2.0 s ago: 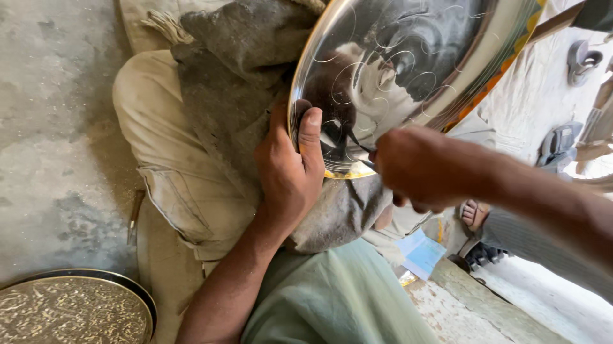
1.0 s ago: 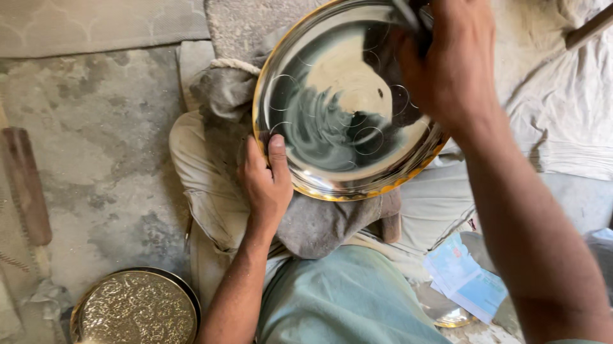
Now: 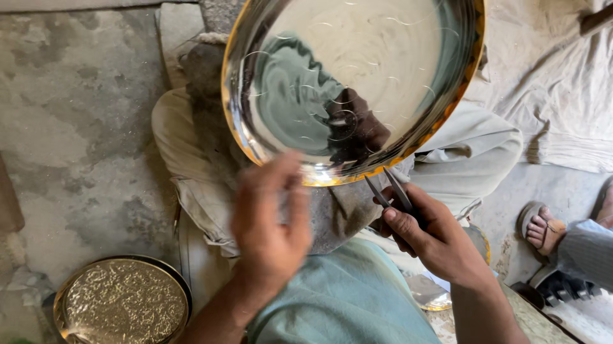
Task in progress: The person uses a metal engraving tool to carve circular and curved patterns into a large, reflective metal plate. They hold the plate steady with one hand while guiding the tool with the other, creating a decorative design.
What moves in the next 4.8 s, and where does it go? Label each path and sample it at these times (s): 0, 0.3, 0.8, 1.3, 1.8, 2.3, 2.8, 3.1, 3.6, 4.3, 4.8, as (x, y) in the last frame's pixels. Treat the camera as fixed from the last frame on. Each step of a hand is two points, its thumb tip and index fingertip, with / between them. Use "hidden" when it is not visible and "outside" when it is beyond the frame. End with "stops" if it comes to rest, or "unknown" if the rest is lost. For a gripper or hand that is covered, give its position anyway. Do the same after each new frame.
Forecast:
large reflective gold-rimmed metal plate: (352, 62) (352, 62) (352, 62) (351, 72) (345, 73) (345, 74) (351, 70) (352, 70) (358, 71) (356, 61) (365, 47)
dark metal divider compass: (395, 196) (383, 206) (383, 203) (372, 167) (362, 166) (358, 167) (355, 163) (356, 164) (351, 171) (382, 163) (361, 160)
left hand: (304, 175)/(292, 148) (356, 196)/(354, 175) (340, 190)/(331, 174) (351, 170)/(315, 130) (348, 169)/(316, 130) (348, 170)/(316, 131) (349, 166)/(316, 129) (349, 165)/(317, 127) (351, 172)/(321, 129) (369, 185)/(323, 129) (359, 185)/(314, 124)
right hand: (389, 212)/(381, 208) (380, 222)/(373, 217) (378, 221)/(389, 183) (382, 185)/(379, 159) (368, 184)/(373, 159) (365, 186)/(369, 162) (366, 186)/(371, 157) (367, 187)/(371, 157) (368, 203)/(342, 173) (428, 180)/(410, 171) (386, 166)/(356, 167)

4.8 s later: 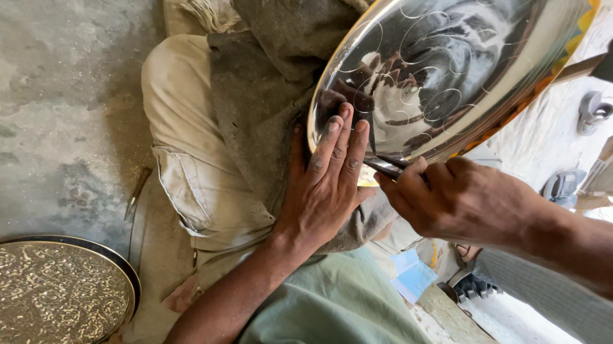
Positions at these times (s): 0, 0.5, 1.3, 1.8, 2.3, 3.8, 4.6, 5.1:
large reflective gold-rimmed metal plate: (450, 57) (439, 72) (409, 78) (413, 79) (436, 84) (419, 83) (437, 81) (446, 77)
dark metal divider compass: (388, 167) (396, 171) (466, 172) (540, 64) (444, 209) (396, 175) (418, 174) (404, 168)
left hand: (377, 191)/(363, 122) (377, 185)/(360, 126) (316, 138)/(278, 91) (326, 90)/(303, 67) (374, 172)/(376, 146) (397, 181)/(380, 126) (392, 194)/(382, 129) (384, 194)/(375, 129)
right hand: (412, 178)/(382, 174) (416, 210)/(402, 158) (423, 173)/(440, 175) (517, 85)/(538, 80) (429, 224)/(452, 186) (408, 214)/(403, 178) (448, 180)/(455, 180) (437, 185)/(411, 170)

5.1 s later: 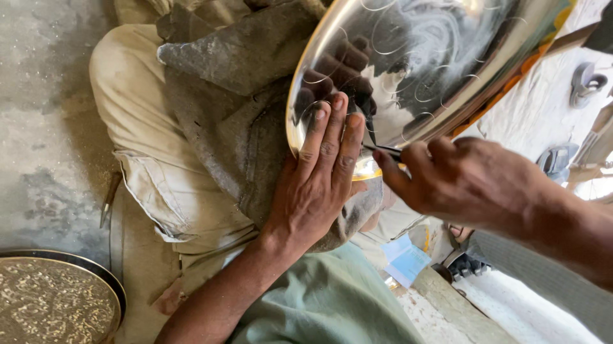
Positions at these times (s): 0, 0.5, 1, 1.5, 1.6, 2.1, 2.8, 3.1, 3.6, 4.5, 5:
large reflective gold-rimmed metal plate: (426, 53) (417, 61) (409, 49) (409, 49) (409, 49) (404, 44) (504, 186) (501, 194) (488, 197) (354, 129) (368, 126)
dark metal divider compass: (388, 154) (381, 153) (274, 214) hidden hidden hidden hidden hidden hidden hidden (168, 229)
grey cloth with rope cord: (254, 119) (254, 119) (254, 119) (254, 119) (254, 119) (254, 119) (254, 119) (328, 114) (377, 71) outside outside
small wooden-handled engraving chisel: (110, 198) (110, 198) (110, 198) (108, 196) (107, 196) (105, 195) outside outside (350, 9) (266, 178) outside
left hand: (368, 183)/(351, 115) (371, 183)/(348, 115) (245, 214)/(247, 178) (121, 203)/(76, 178) (127, 213)/(87, 191) (96, 190)/(83, 170) (286, 35)/outside outside (393, 120)/(406, 96) (282, 182)/(268, 151) outside
right hand: (424, 170)/(395, 156) (388, 177)/(400, 178) (319, 276)/(315, 230) (442, 160)/(453, 138) (437, 149)/(447, 127) (455, 81)/(453, 83) (486, 192)/(486, 181) (487, 202)/(482, 185) (491, 215)/(477, 204) (430, 110)/(427, 97) (441, 111)/(450, 96)

